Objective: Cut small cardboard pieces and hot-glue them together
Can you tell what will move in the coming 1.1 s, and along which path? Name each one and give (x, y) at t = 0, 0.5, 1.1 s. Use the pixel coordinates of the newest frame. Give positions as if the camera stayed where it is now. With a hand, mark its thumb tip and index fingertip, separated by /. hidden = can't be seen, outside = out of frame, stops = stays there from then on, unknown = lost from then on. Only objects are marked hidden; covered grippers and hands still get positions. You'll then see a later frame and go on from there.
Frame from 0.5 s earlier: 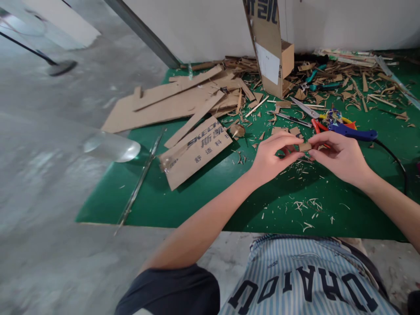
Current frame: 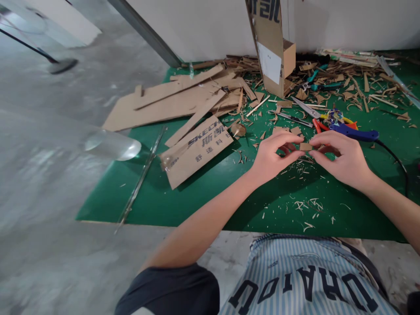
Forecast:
left hand: (305, 155)/(305, 143) (303, 153)/(305, 148) (306, 155)/(305, 153)

